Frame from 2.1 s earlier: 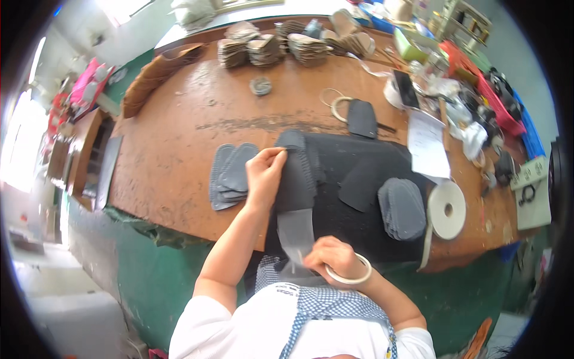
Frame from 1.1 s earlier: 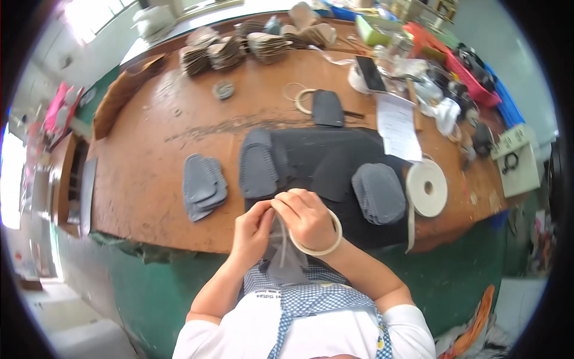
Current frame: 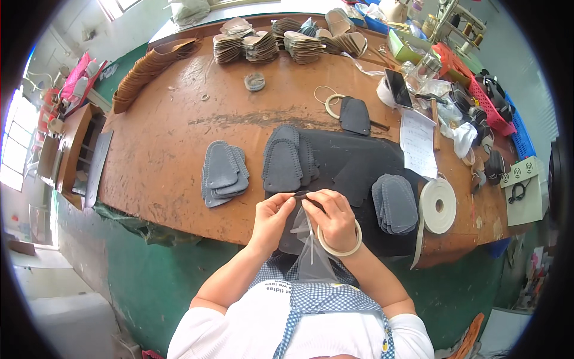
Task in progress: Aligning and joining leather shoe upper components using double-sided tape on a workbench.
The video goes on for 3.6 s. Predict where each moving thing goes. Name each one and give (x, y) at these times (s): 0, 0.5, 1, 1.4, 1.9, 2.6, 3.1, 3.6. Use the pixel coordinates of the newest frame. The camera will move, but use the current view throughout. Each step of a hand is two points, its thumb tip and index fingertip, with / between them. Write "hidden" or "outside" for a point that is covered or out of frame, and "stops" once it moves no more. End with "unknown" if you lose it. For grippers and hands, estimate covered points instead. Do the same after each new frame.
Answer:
thin double-sided tape roll: (340, 239) (339, 238) (340, 244) (349, 249) (325, 225) (328, 234) (342, 256) (323, 235)
bunch of translucent backing film: (311, 247) (314, 250) (301, 237) (302, 249) (274, 237) (286, 243) (280, 243) (271, 238)
dark gray leather piece: (295, 220) (293, 227) (287, 185) (264, 161) (264, 161) (264, 161) hidden hidden
dark gray leather piece: (221, 165) (221, 165) (221, 165) (227, 167) (267, 192) (281, 204) (272, 156) (272, 156)
left hand: (292, 199)/(298, 197) (294, 201)/(299, 203) (286, 168)/(285, 169) (231, 150)/(207, 141) (271, 191)/(269, 176) (286, 193)/(288, 195) (269, 133)/(250, 115) (240, 165)/(222, 151)
right hand: (309, 211)/(306, 201) (306, 214)/(306, 206) (306, 225)/(308, 226) (312, 234)/(310, 225) (286, 199)/(281, 190) (296, 213)/(294, 203) (306, 243)/(310, 242) (288, 218)/(276, 195)

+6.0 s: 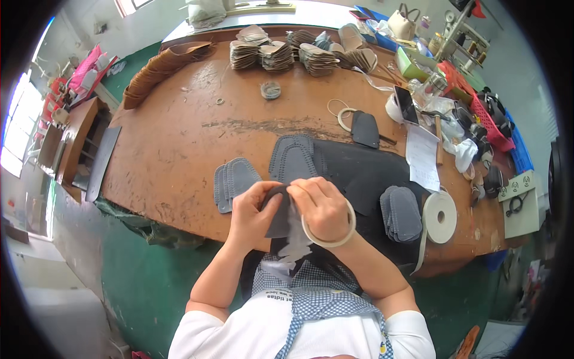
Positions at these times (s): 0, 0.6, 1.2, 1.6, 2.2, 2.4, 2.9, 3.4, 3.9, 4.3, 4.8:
thin double-sided tape roll: (329, 224) (331, 241) (348, 241) (341, 248) (344, 268) (343, 254) (327, 237) (340, 232) (333, 237) (343, 258) (350, 235)
bunch of translucent backing film: (294, 241) (296, 251) (313, 257) (304, 258) (294, 260) (289, 259) (269, 250) (287, 245) (303, 247) (296, 245) (290, 244)
dark gray leather piece: (277, 212) (296, 224) (320, 221) (300, 235) (285, 163) (285, 163) (285, 163) (285, 163) (285, 163) hidden hidden
dark gray leather piece: (245, 176) (245, 176) (245, 176) (245, 176) (245, 176) (245, 176) (245, 182) (264, 203) (290, 218) (291, 171) (295, 150)
dark gray leather piece: hidden hidden hidden hidden hidden hidden hidden (234, 182) (234, 182) (234, 182) (282, 184)
left hand: (275, 195)/(273, 184) (295, 204)/(299, 200) (312, 208)/(316, 202) (308, 213)/(310, 215) (278, 129)/(266, 121) (243, 164)/(222, 146) (242, 174)/(222, 165) (259, 188)/(252, 175) (284, 197)/(286, 193) (288, 141)/(290, 140) (282, 156)/(285, 154)
right hand: (297, 199)/(293, 190) (302, 217)/(306, 214) (319, 219)/(329, 215) (311, 230)/(316, 231) (309, 264)/(316, 260) (305, 254)/(303, 240) (290, 223)/(284, 207) (304, 199)/(303, 195) (303, 219)/(299, 209) (308, 245)/(312, 247) (314, 218)/(301, 199)

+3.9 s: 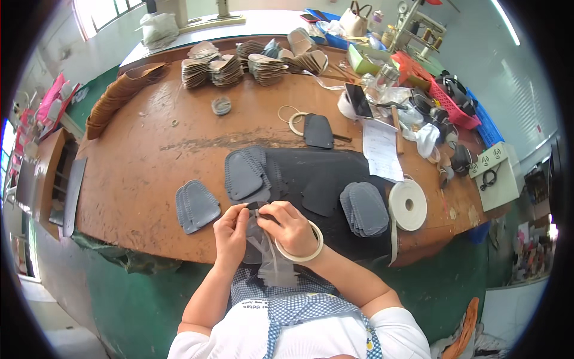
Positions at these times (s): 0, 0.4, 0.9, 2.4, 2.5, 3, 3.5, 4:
thin double-sided tape roll: (300, 242) (313, 261) (316, 238) (339, 272) (334, 269) (280, 281) (291, 226) (304, 237)
bunch of translucent backing film: (272, 256) (265, 255) (258, 254) (265, 259) (261, 261) (215, 266) (247, 258) (258, 257)
dark gray leather piece: (254, 229) (251, 183) (252, 162) hidden hidden hidden hidden hidden
dark gray leather piece: (202, 203) (202, 203) (242, 197) (258, 170) stops
dark gray leather piece: hidden hidden (190, 206) (190, 206) (190, 206) (188, 199) (235, 219) (256, 223)
left hand: (246, 209)/(249, 205) (245, 153)/(247, 152) (240, 169)/(243, 166) (242, 143)/(235, 137) (228, 159)/(211, 146) (193, 185)/(185, 179) (242, 203)/(242, 196) (256, 199)/(260, 199)
right hand: (267, 228)/(262, 219) (277, 253)/(281, 255) (278, 226)/(262, 209) (301, 261)/(296, 252) (298, 256)/(284, 246) (236, 287)/(217, 271) (255, 197)/(253, 193) (267, 216)/(266, 209)

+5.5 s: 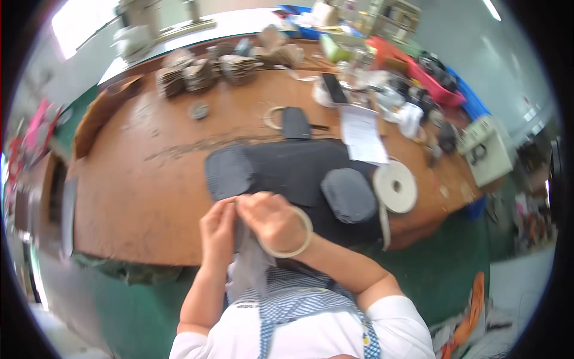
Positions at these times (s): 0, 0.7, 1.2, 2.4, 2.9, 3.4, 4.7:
thin double-sided tape roll: (287, 233) (338, 266) (378, 239) (375, 254) (359, 190) (364, 226) (359, 224)
bunch of translucent backing film: (249, 265) (272, 268) (309, 251) (312, 245) (329, 229) (334, 236) (333, 234)
dark gray leather piece: (240, 224) (227, 174) stops
dark gray leather piece: (351, 195) (351, 195) (352, 189) (285, 174) (285, 174) (285, 174) hidden
dark gray leather piece: hidden hidden hidden (351, 194) (333, 180) (325, 185) (278, 176)
left hand: (233, 205)/(239, 199) (214, 145)/(212, 137) (335, 189)/(324, 169) (319, 175)/(312, 156) (328, 185)/(323, 172) (322, 173)/(319, 170) (325, 172)/(322, 168)
right hand: (253, 221)/(244, 206) (302, 260)/(307, 258) (352, 215)/(353, 202) (345, 239)/(343, 231) (342, 176)/(342, 173) (341, 206)/(344, 205) (337, 203)/(341, 205)

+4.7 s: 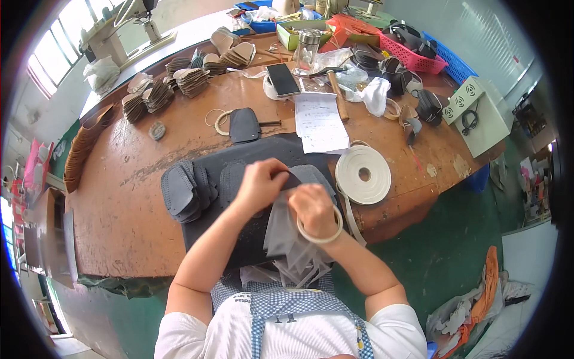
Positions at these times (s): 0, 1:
thin double-sided tape roll: (320, 224) (332, 208)
bunch of translucent backing film: (291, 238) (307, 232)
dark gray leather piece: (285, 184) (241, 182)
left hand: (282, 171)/(280, 166) (295, 182)/(290, 169)
right hand: (294, 204)/(297, 205) (309, 184)/(308, 180)

